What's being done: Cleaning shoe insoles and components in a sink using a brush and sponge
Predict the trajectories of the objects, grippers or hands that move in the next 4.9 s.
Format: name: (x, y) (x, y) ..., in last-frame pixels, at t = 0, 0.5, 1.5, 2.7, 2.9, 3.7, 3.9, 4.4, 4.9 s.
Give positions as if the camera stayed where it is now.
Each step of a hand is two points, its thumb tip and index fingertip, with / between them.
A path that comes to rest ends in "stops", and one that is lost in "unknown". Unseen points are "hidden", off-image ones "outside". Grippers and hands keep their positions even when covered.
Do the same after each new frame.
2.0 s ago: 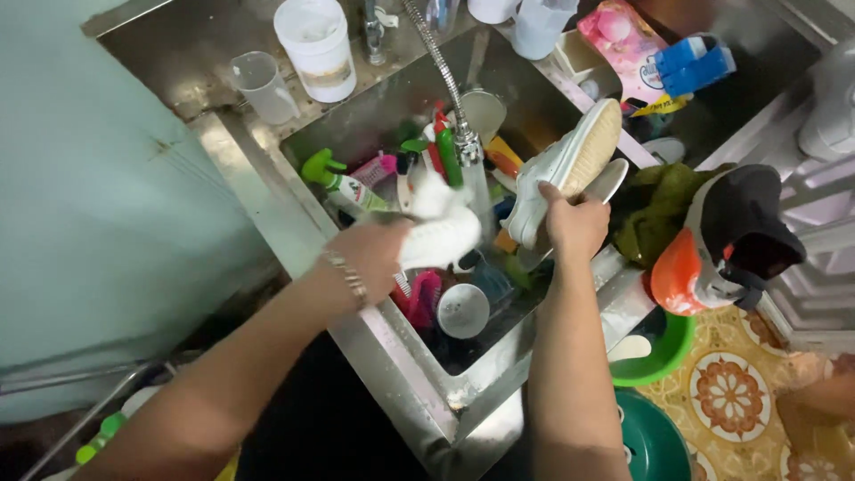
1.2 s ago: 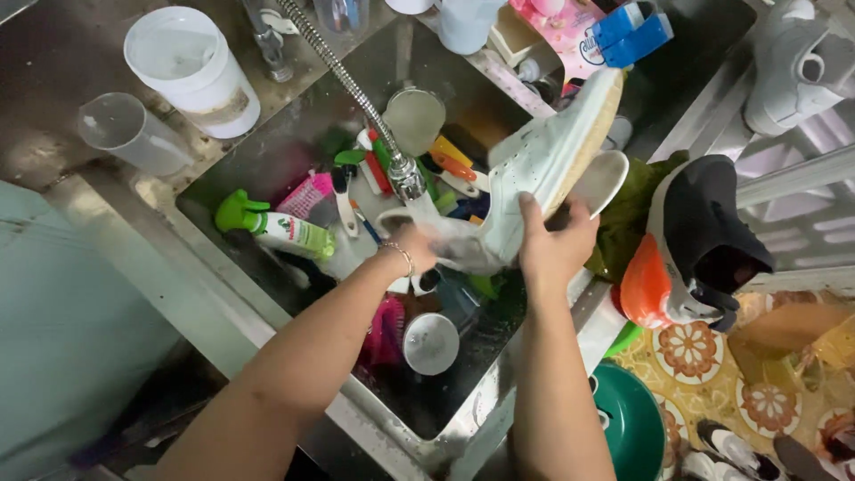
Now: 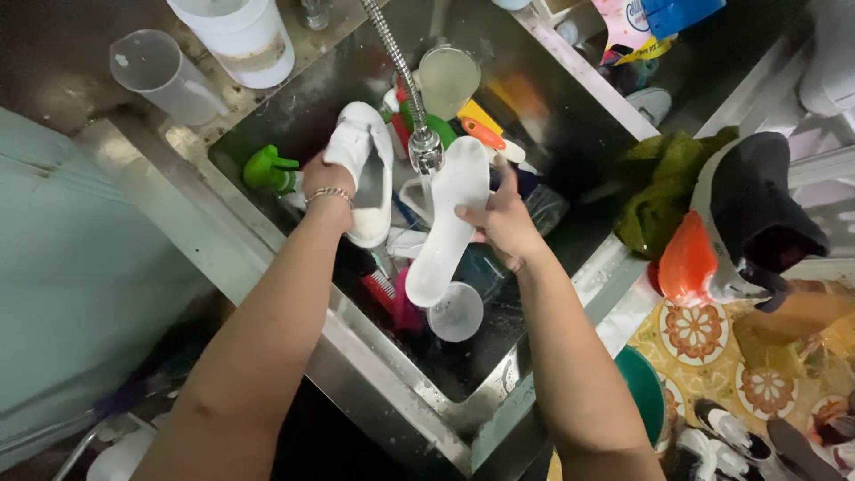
white sneaker: (363, 171) (383, 171) (377, 175) stops
white insole: (449, 220) (435, 202) (364, 187) (359, 162) (363, 165) (358, 160) (372, 162) (384, 197) (398, 260)
pink scrub brush with handle: (406, 302) (406, 302) (402, 313) (450, 262) (448, 250) (440, 335) (462, 308) (454, 308) (447, 348)
left hand: (348, 156)/(344, 166) (375, 154)/(367, 157) (379, 203)/(374, 195) (385, 208)/(368, 157) (385, 212)/(382, 169) (384, 214)/(378, 155) (391, 213)/(385, 157) (400, 282)/(392, 200) (415, 347)/(418, 284)
right hand: (456, 211)/(492, 163) (445, 202)/(456, 176) (392, 292)/(400, 291) (470, 255)/(472, 237) (473, 257)/(486, 234) (434, 349)/(469, 328) (458, 324)/(486, 309) (451, 337)/(477, 305) (434, 362)/(450, 334)

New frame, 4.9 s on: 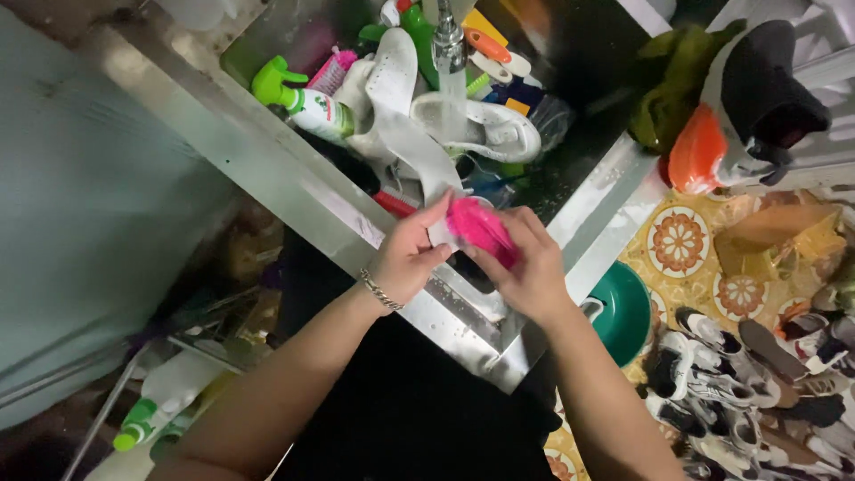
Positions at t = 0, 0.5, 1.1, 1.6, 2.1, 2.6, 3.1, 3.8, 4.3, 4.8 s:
white insole: (422, 163) (437, 184) (426, 190) (425, 198) (428, 200) (441, 199) (441, 202) (443, 202) (447, 207) (451, 217)
pink scrub brush with handle: (482, 231) (475, 246) (491, 240) (495, 238) (495, 237) (482, 251) (487, 254) (469, 273) (472, 274) (472, 284)
left hand: (444, 245)/(442, 186) (447, 250)/(435, 192) (440, 241)/(435, 194) (440, 249)/(437, 200) (446, 249)/(437, 199) (455, 254)/(443, 200) (447, 261)/(448, 206) (446, 265)/(445, 209) (447, 248)/(441, 206) (459, 258)/(445, 205)
right hand: (468, 250)/(482, 222) (457, 265)/(471, 246) (476, 254)/(492, 236) (479, 253)/(495, 233) (478, 251)/(496, 238) (465, 271)/(477, 249) (470, 272)/(480, 255) (452, 294)/(463, 266) (456, 295)/(468, 268) (457, 305)/(470, 282)

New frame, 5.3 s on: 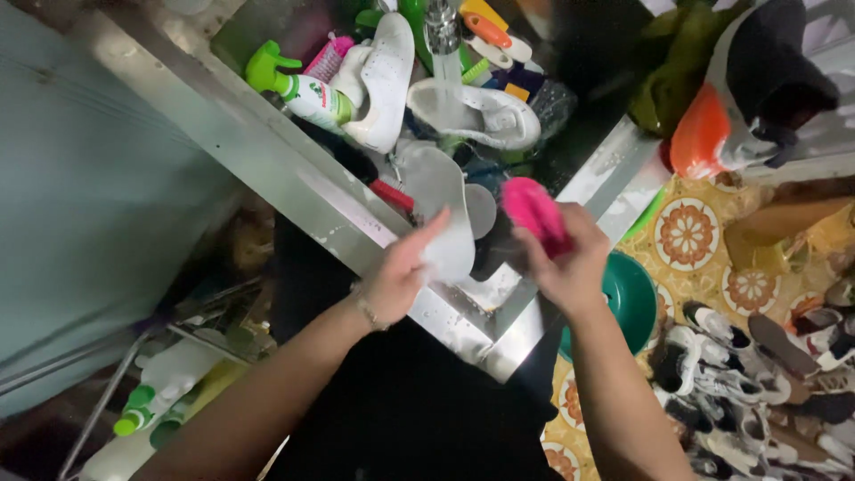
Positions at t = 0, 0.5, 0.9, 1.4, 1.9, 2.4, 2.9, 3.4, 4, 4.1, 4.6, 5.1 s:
white insole: (442, 211) (417, 230) (418, 228) (420, 238) (418, 238) (426, 234) (426, 238) (429, 238) (426, 238) (417, 246) (417, 249) (399, 229)
pink scrub brush with handle: (536, 216) (434, 271) (419, 268) (409, 282) (407, 286) (409, 287) (410, 292) (420, 286) (407, 305) (451, 248) (451, 255) (457, 223)
left hand: (435, 264)/(444, 213) (398, 296)/(389, 248) (384, 290)/(378, 245) (385, 294)/(376, 257) (381, 293)/(371, 263) (382, 284)/(370, 264) (381, 289)/(374, 269) (377, 294)/(368, 278) (374, 305)/(363, 286) (378, 301)/(370, 286) (377, 313)/(371, 291) (387, 253)/(367, 239)
right hand: (519, 229)/(540, 227) (425, 289)/(448, 277) (410, 292)/(419, 262) (397, 303)/(410, 283) (392, 309)/(403, 287) (392, 310)/(401, 281) (398, 316)/(408, 290) (413, 305)/(420, 286) (387, 324)/(397, 299) (438, 269)/(450, 246) (438, 271)/(452, 256) (423, 276)/(445, 198)

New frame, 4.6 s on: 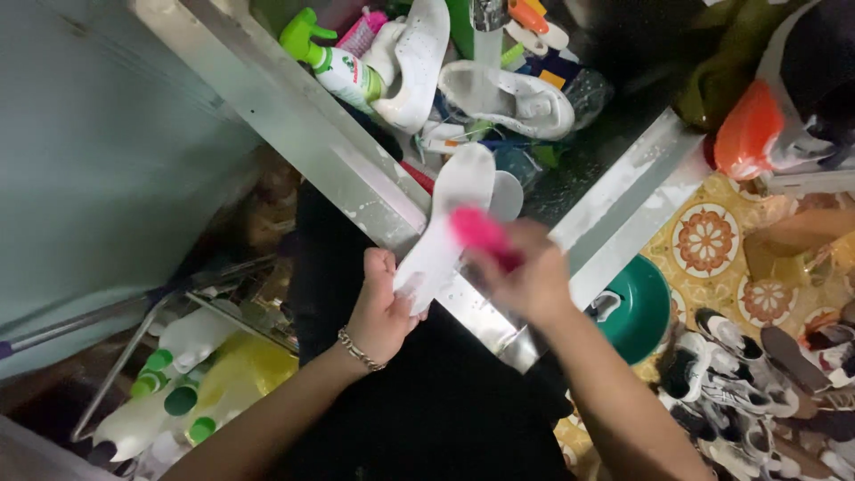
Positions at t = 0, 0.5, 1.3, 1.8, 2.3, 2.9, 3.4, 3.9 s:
white insole: (445, 230) (435, 205) (388, 265) (381, 287) (392, 269) (396, 269) stops
pink scrub brush with handle: (484, 237) (495, 202) (462, 225) (453, 223) (461, 200) (447, 204) (459, 192) (465, 193)
left hand: (400, 292)/(396, 269) (422, 228)/(402, 213) (347, 306)/(337, 283) (390, 289)/(395, 226) (408, 251)/(409, 183) (413, 257)/(411, 197) (410, 254)/(410, 195) (416, 248)/(413, 192)
right hand: (469, 252)/(484, 238) (457, 254)/(484, 177) (447, 243)/(459, 216) (437, 245)/(453, 217) (448, 223)/(461, 199) (438, 228)/(447, 201) (441, 219)/(456, 196) (453, 213)/(467, 186)

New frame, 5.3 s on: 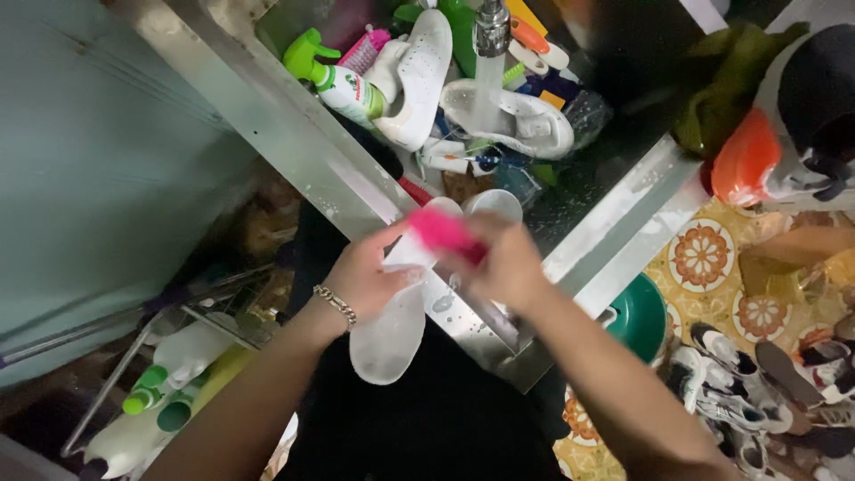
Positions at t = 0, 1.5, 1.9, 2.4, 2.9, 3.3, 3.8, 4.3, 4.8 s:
white insole: (401, 290) (401, 307) (404, 304) (433, 239) (467, 146) (466, 135) (469, 114) (474, 100) (505, 65)
pink scrub brush with handle: (446, 235) (462, 236) (465, 238) (518, 152) (499, 168) stops
left hand: (424, 271)/(418, 219) (422, 288)/(419, 236) (423, 286)/(418, 232) (451, 217)/(442, 201) (470, 153)/(454, 127) (481, 127)/(466, 126) (464, 100)/(459, 110) (460, 105)/(467, 81) (476, 80)/(468, 88)
right hand: (437, 261)/(445, 237) (447, 256)/(458, 237) (456, 261)/(463, 238) (515, 166)/(534, 142) (498, 100)/(488, 105) (504, 71)/(493, 83) (503, 66)/(503, 56) (487, 76)/(491, 58) (523, 57)/(534, 38)

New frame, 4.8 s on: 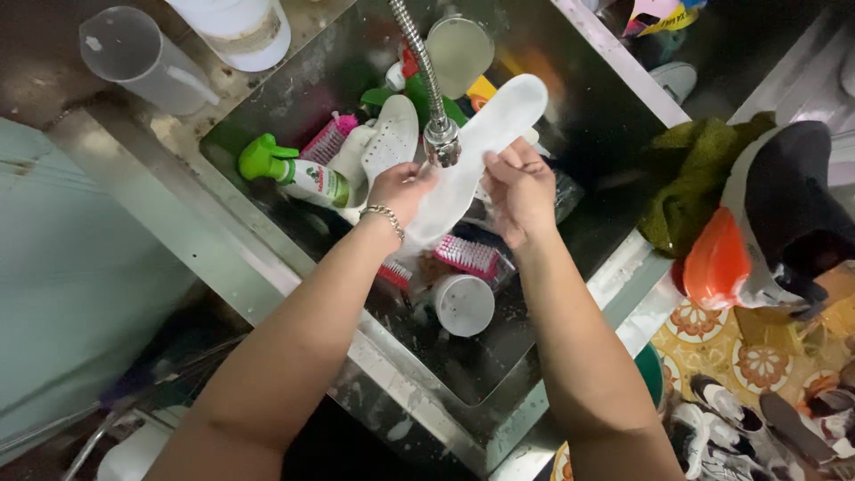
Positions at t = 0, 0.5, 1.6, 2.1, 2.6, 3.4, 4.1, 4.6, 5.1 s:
white insole: (468, 160) (445, 177) (459, 161) (495, 125) (505, 152) (539, 150) (461, 189) (491, 149) (531, 140)
left hand: (440, 175)/(433, 179) (409, 156)/(404, 161) (454, 169)/(447, 153) (470, 170)/(450, 170) (461, 173)/(451, 188) (453, 130)/(462, 130) (463, 135)/(463, 128) (480, 124)/(466, 131) (480, 173)/(482, 180)
right hand: (484, 157)/(496, 135) (471, 163)/(525, 152) (466, 183)/(470, 158) (480, 157)/(494, 140) (488, 145)/(492, 147) (512, 150)/(510, 153) (452, 178)/(456, 171) (484, 148)/(485, 143) (541, 124)/(544, 120)

